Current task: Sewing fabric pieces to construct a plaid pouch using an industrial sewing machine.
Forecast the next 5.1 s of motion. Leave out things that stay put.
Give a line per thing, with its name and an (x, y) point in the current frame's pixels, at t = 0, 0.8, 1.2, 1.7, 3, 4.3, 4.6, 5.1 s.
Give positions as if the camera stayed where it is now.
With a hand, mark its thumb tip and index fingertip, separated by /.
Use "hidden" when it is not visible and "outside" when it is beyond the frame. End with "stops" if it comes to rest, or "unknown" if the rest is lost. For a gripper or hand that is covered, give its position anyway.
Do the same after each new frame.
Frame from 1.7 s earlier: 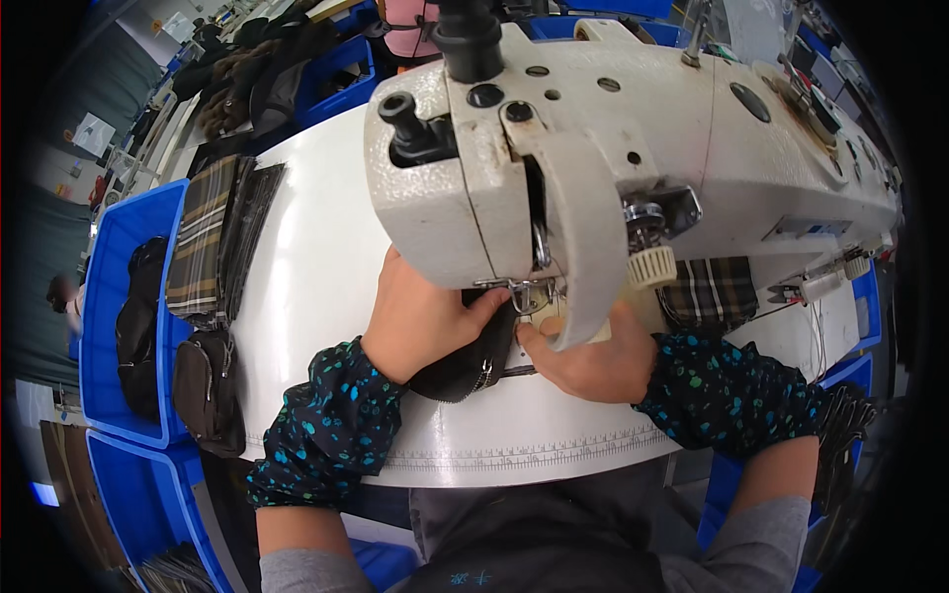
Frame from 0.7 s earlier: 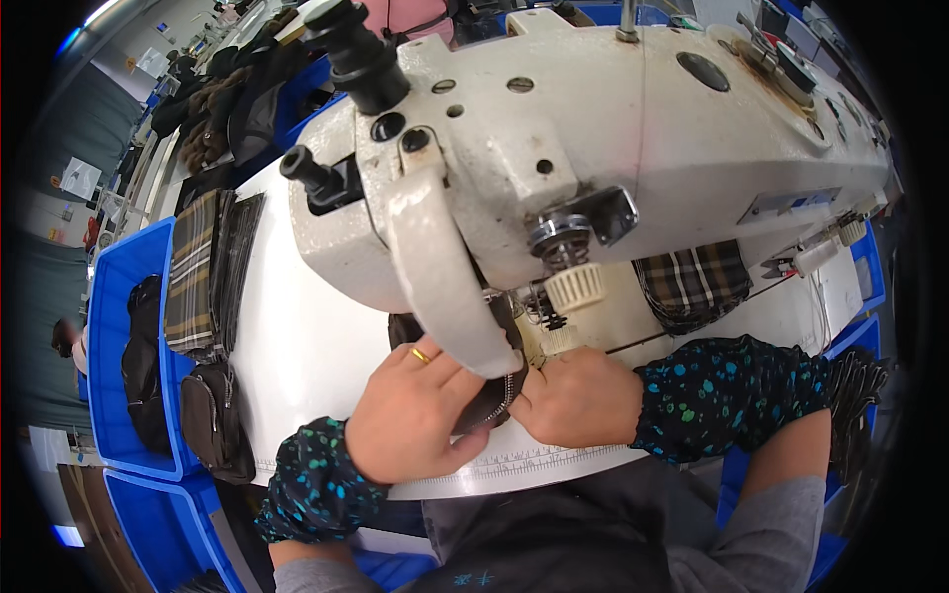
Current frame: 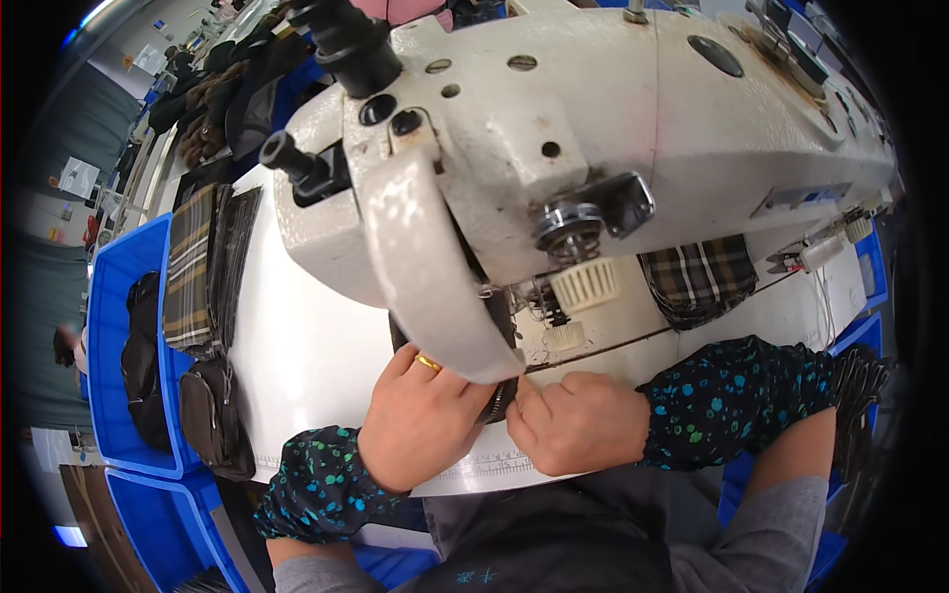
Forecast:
dark zippered pouch with pale backing: (482, 388) (477, 340) (471, 331) (465, 321) (368, 298) (450, 360) (412, 318) (389, 333)
left hand: (470, 409)/(501, 359) (481, 365)/(499, 317) (473, 352)/(485, 308) (470, 369)/(506, 334) (471, 325)/(482, 310) (423, 320)/(451, 306) (452, 370)/(468, 320) (458, 376)/(480, 351)
right hand: (537, 420)/(531, 396) (535, 388)/(529, 368) (536, 368)/(537, 357) (534, 388)/(520, 370) (529, 345)/(497, 326) (526, 353)/(491, 330) (521, 348)/(499, 331) (524, 405)/(507, 380)

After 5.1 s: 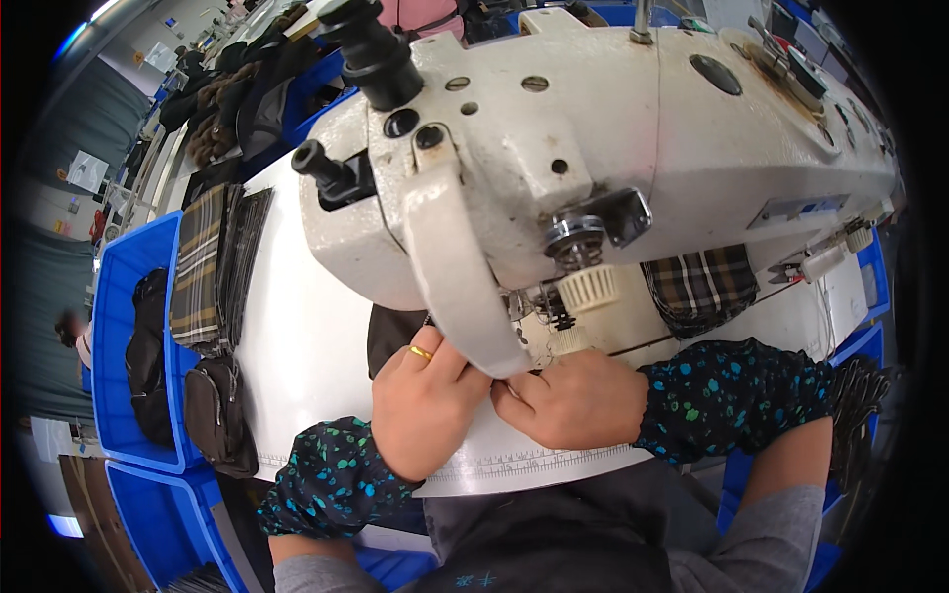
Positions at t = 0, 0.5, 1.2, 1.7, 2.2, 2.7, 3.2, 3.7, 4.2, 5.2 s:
dark zippered pouch with pale backing: (397, 335) (404, 337) (389, 317) (385, 321) (397, 318) (395, 315) (396, 327) (471, 371) stops
left hand: (463, 379)/(486, 354) (482, 386)/(509, 357) (459, 343)/(473, 312) (474, 353)/(497, 331) (477, 359)/(505, 331) (487, 353)/(507, 329) (494, 338)/(493, 317) (478, 350)/(477, 322) (484, 338)/(483, 314) (464, 305)/(459, 287)
right hand: (527, 409)/(512, 384) (537, 403)/(525, 387) (539, 362)/(532, 350) (533, 384)/(524, 370) (535, 386)/(524, 367) (535, 379)/(521, 358) (532, 343)/(519, 329) (530, 353)/(511, 335) (535, 350)/(514, 333) (533, 372)/(510, 346)

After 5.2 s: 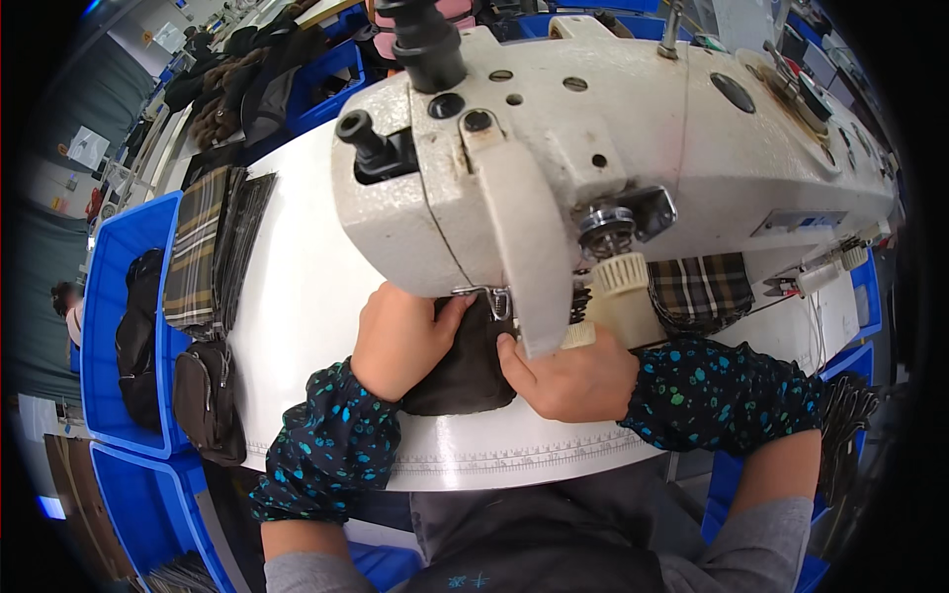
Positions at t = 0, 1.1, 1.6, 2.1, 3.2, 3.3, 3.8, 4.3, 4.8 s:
dark zippered pouch with pale backing: (466, 368) (459, 343) (812, 360) (851, 476) hidden hidden hidden hidden hidden
plaid fabric panel: (701, 289) (701, 289) (701, 289) (698, 278) (448, 348) (452, 344) (448, 342) (449, 344) (443, 350)
dark zippered pouch piece: (206, 397) (206, 397) (206, 397) (206, 397) (206, 397) (206, 397) (214, 376) (210, 387) (454, 497)
left hand: (465, 301)/(460, 282) (432, 273)/(426, 259) (416, 262)/(411, 276) (425, 260)/(420, 274) (449, 302)/(421, 277) (452, 295)/(422, 273) (201, 344)/(186, 344) (176, 378)/(173, 382) (436, 511)/(433, 471)
right hand: (530, 370)/(509, 344) (529, 343)/(524, 330) (856, 369)/(854, 368) (708, 283)/(713, 264) (512, 387)/(493, 360) (521, 379)/(500, 354) (524, 375)/(497, 351) (515, 375)/(494, 350) (508, 512)/(492, 509)

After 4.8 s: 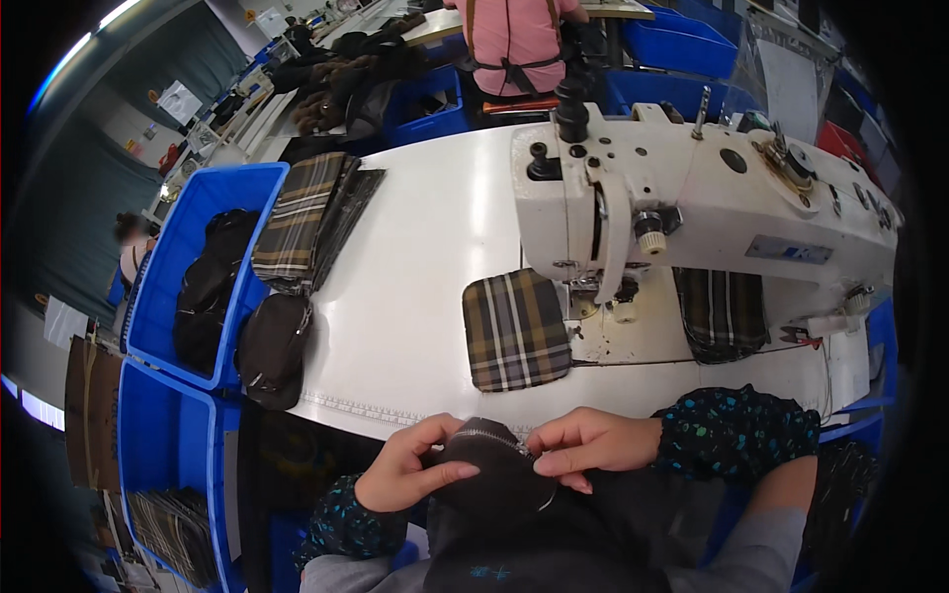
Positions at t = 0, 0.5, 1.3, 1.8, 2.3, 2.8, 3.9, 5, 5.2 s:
dark zippered pouch piece: (489, 468) (531, 515) (484, 431) (525, 457) (483, 443) (512, 369) (514, 379) (539, 337) (527, 317)
left hand: (471, 477)/(477, 441) (522, 529)/(535, 517) (378, 411)/(440, 392) (523, 434)/(521, 428) (479, 383)/(477, 383) (556, 321)/(551, 300) (545, 321)/(546, 298) (532, 321)/(534, 283) (533, 349)/(549, 314)
right hand: (540, 478)/(524, 479) (536, 514)/(544, 510) (549, 441)/(538, 438) (540, 439)/(537, 439) (560, 418)/(578, 403) (578, 397)/(579, 383) (573, 398)/(579, 386) (583, 355)/(576, 332) (577, 336)/(575, 328)

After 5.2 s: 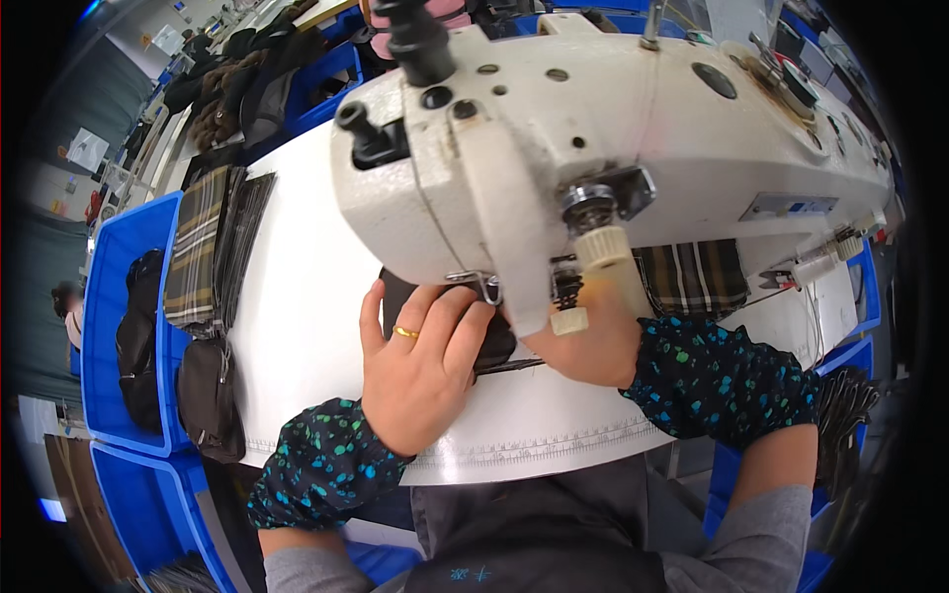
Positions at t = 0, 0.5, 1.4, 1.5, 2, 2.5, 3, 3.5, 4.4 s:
plaid fabric panel: hidden (397, 257) (475, 363) (476, 363) (484, 341) (466, 327) hidden hidden hidden
dark zippered pouch piece: (452, 314) (450, 300) (455, 317) (456, 319) (461, 314) (452, 294) (464, 306) (468, 312) (441, 354)
left hand: (467, 351)/(477, 309) (466, 329)/(475, 310) (489, 348)/(495, 324) (489, 345)/(494, 326) (492, 332)/(493, 310) (489, 307)/(490, 272) (487, 323)/(493, 302) (483, 324)/(485, 303) (449, 293)/(444, 266)
right hand: (519, 323)/(514, 313) (527, 320)/(525, 315) (536, 340)/(521, 329) (533, 348)/(519, 333) (534, 359)/(523, 338) (527, 313)/(511, 306) (535, 335)/(524, 329) (540, 345)/(513, 322) (533, 352)/(497, 318)

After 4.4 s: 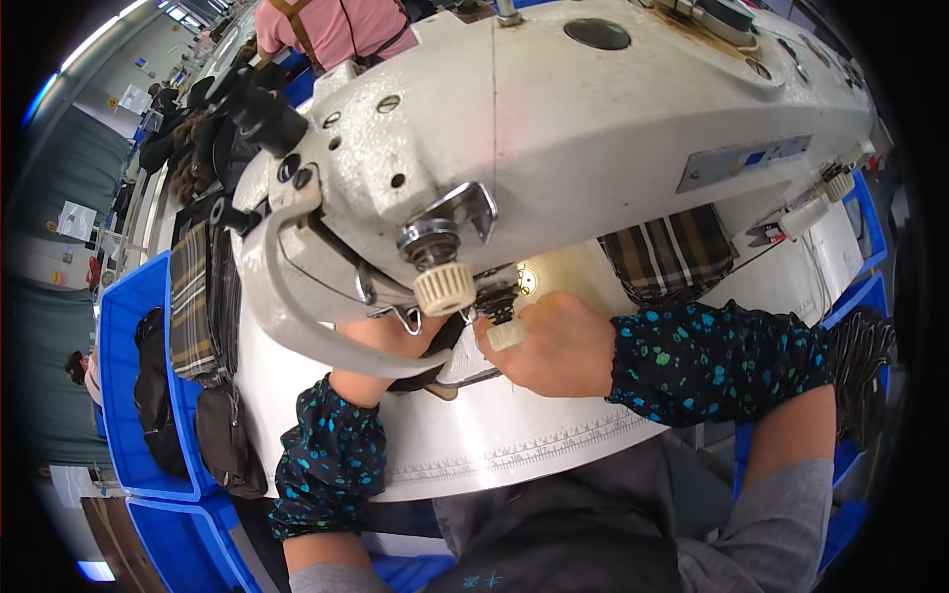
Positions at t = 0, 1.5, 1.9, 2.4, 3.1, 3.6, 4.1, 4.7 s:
dark zippered pouch piece: (427, 371) (442, 386) (442, 388) (458, 378) (434, 364) (439, 372) (403, 337) (392, 320)
left hand: (426, 309)/(417, 283) (435, 306)/(431, 283) (444, 305)/(440, 274) (459, 346)/(431, 314) (448, 376)/(447, 341) (458, 372)/(455, 341) (477, 390)/(477, 354) (471, 348)/(469, 320)
right hand: (518, 354)/(475, 327) (507, 356)/(492, 338) (517, 368)/(524, 360) (512, 355)/(521, 351) (473, 396)/(484, 381) (510, 397)/(493, 375) (519, 406)/(500, 388) (512, 378)/(503, 357)

